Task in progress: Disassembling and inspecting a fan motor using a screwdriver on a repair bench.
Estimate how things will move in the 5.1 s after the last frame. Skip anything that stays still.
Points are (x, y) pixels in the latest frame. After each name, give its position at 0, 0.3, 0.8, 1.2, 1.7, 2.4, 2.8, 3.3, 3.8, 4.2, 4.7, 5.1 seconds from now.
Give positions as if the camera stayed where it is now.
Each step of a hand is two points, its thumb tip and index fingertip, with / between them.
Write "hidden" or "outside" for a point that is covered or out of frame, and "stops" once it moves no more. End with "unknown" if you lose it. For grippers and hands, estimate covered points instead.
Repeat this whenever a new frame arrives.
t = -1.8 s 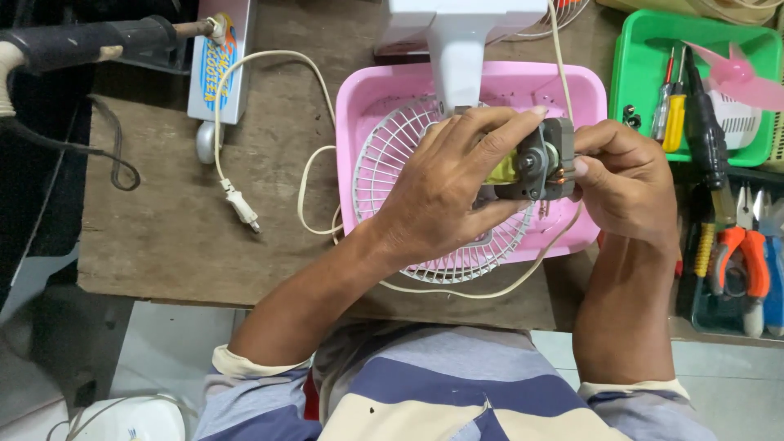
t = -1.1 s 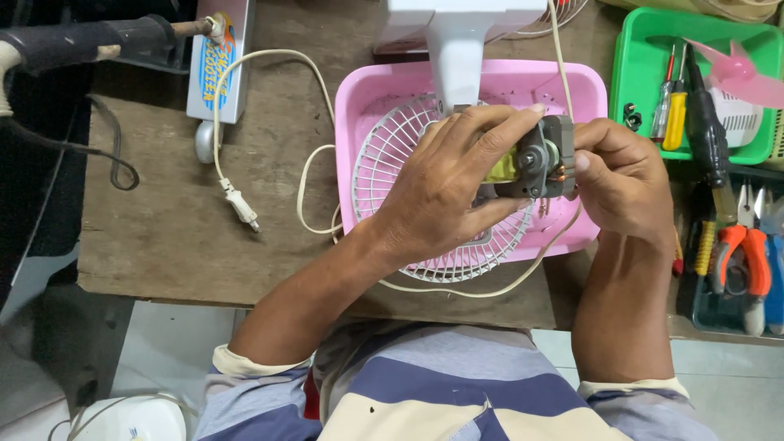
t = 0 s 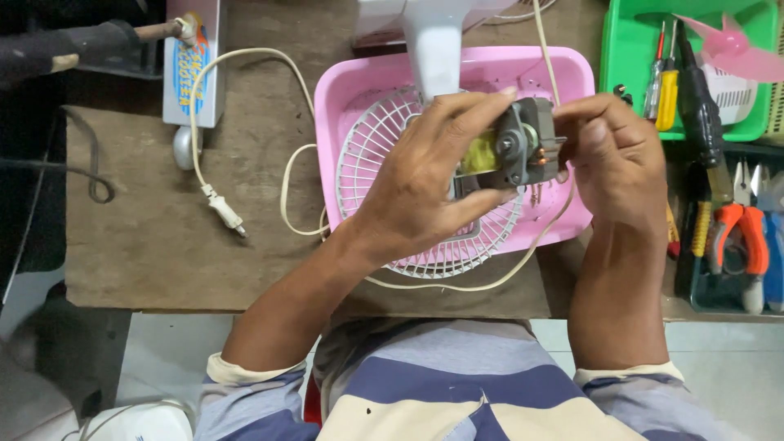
metal fan motor: (519, 145) (505, 122) (474, 111) (469, 106) (517, 111) (513, 116) (510, 115) (512, 119) (514, 118) (506, 113) stops
left hand: (507, 191)/(502, 94) (507, 183)/(483, 66) (488, 170)/(455, 52) (488, 167)/(450, 50) (515, 177)/(480, 56) (509, 178)/(488, 101) (511, 174)/(493, 81) (512, 177)/(495, 94) (508, 179)/(495, 90) (504, 175)/(482, 87) (501, 173)/(480, 89) (497, 173)/(479, 83)
right hand: (592, 129)/(555, 116) outside/(767, 84) (725, 94)/(718, 84) (704, 101)/(700, 95) (611, 123)/(591, 99) (561, 134)/(549, 120) (555, 128)/(552, 122) (550, 130)/(554, 128) (556, 140)/(556, 128) (570, 120)/(565, 142) (559, 125)/(574, 128) (564, 119)/(569, 130)

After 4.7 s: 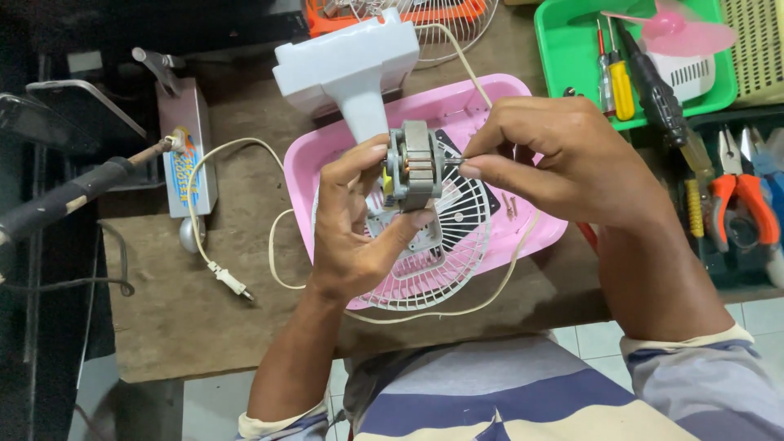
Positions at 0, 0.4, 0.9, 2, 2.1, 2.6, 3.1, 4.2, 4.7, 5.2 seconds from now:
metal fan motor: (413, 165) (412, 165) (412, 165) (412, 163) (412, 163) (415, 163) (415, 166) (430, 204) (422, 211) (425, 212)
left hand: (427, 216)/(379, 156) (424, 217)/(377, 152) (425, 215)/(378, 150) (425, 218)/(372, 157) (425, 217)/(371, 158) (427, 218)/(375, 161) (430, 222)/(378, 166) (438, 238)/(416, 172) (445, 240)/(412, 186) (445, 239)/(415, 186)
right hand: (462, 167)/(477, 166) (465, 161)/(477, 167) (469, 154)/(482, 168) (460, 167)/(472, 158) (463, 168)/(470, 156) (461, 158)/(473, 171) (465, 153)/(474, 167) (477, 188)/(479, 208) (465, 207)/(467, 197) (470, 203)/(468, 199)

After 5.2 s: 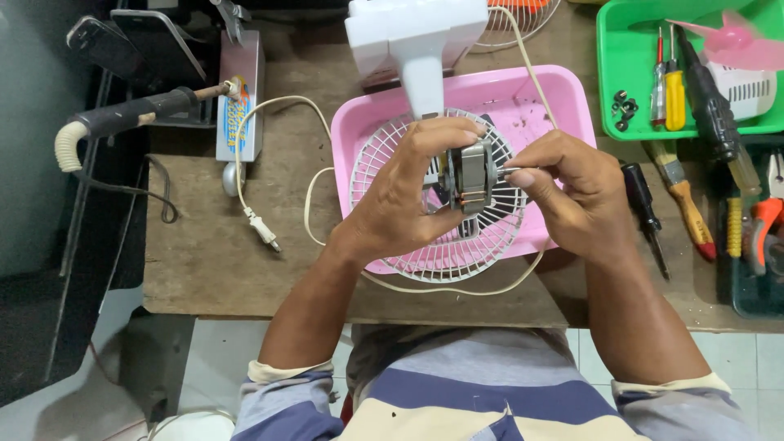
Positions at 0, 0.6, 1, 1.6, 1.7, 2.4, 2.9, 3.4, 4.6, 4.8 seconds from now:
metal fan motor: (470, 175) (471, 174) (469, 174) (469, 175) (469, 175) (439, 168) (441, 180) (452, 180) (458, 187) (455, 186)
left hand: (486, 204)/(471, 139) (481, 203)/(472, 139) (483, 203)/(471, 139) (484, 203)/(471, 139) (484, 203)/(472, 138) (452, 216)/(448, 124) (440, 213)/(456, 143) (453, 216)/(460, 143) (334, 218)/(337, 250) (356, 213)/(330, 169)
right hand: (515, 173)/(513, 171) (514, 172)/(513, 173) (513, 175)/(512, 167) (513, 169)/(510, 175) (512, 173)/(510, 170) (529, 158)/(523, 172) (504, 170)/(502, 181) (499, 169)/(498, 180) (497, 199)/(503, 205) (501, 196)/(501, 206)

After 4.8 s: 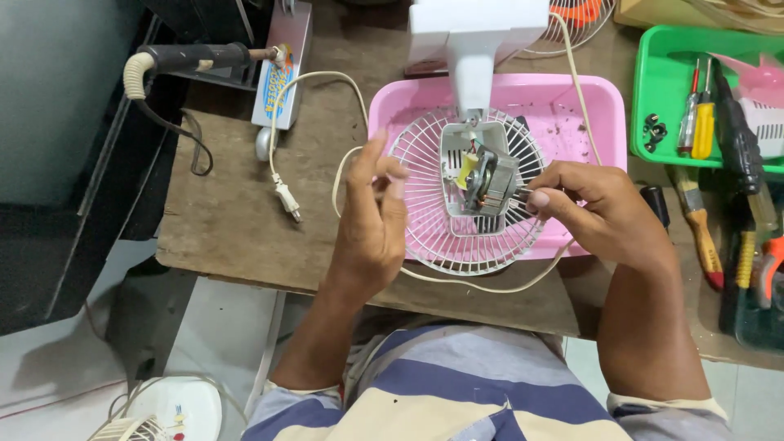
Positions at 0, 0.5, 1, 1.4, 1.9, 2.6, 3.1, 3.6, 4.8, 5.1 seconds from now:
left hand: (396, 188)/(381, 140) (474, 230)/(510, 136) (487, 240)/(501, 145) (491, 226)/(498, 150) stops
right hand: (534, 194)/(531, 205) (539, 192)/(542, 215) (546, 183)/(545, 208) (543, 187)/(540, 210) (538, 195)/(538, 193) (538, 190)/(537, 198) (531, 197)/(534, 191) (540, 183)/(540, 208) (532, 191)/(530, 196) (529, 192)/(531, 196)

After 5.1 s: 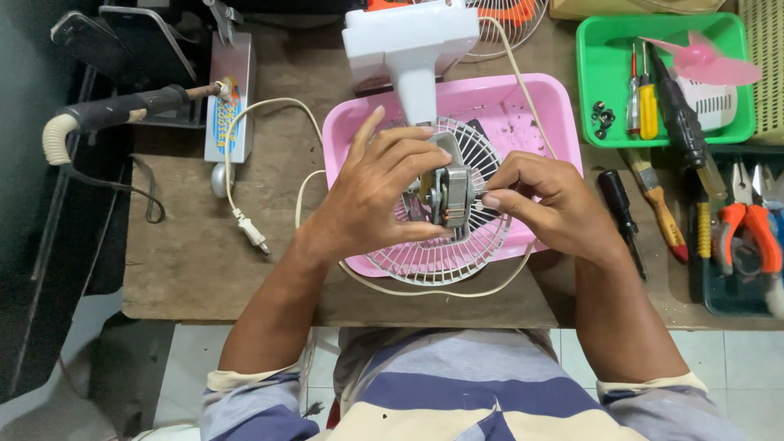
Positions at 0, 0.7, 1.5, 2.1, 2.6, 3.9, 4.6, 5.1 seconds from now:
left hand: (454, 235)/(447, 161) (454, 235)/(446, 160) (455, 235)/(447, 159) (457, 235)/(446, 161) (456, 235)/(446, 160) (423, 193)/(415, 196) stops

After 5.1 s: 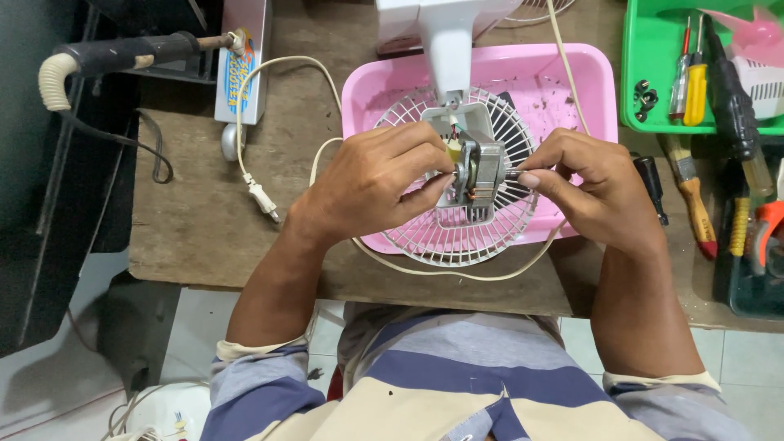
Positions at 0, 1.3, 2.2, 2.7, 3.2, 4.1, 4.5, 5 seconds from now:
red screwdriver with clear handle: (682, 77) (682, 77) (693, 48) (703, 56) (696, 85) hidden hidden hidden
left hand: (451, 170)/(442, 173) (376, 123)/(400, 144) (383, 126)/(408, 142) (382, 128)/(413, 128) (372, 122)/(401, 117) (416, 127)/(421, 100) (368, 108)/(374, 89) (365, 217)/(384, 154)
right hand: (521, 175)/(526, 176) (682, 89)/(696, 90) (692, 81)/(716, 69) (691, 59)/(661, 51) (726, 23)/(673, 36) (756, 34)/(699, 112) (743, 16)/(669, 120) (657, 37)/(607, 125)

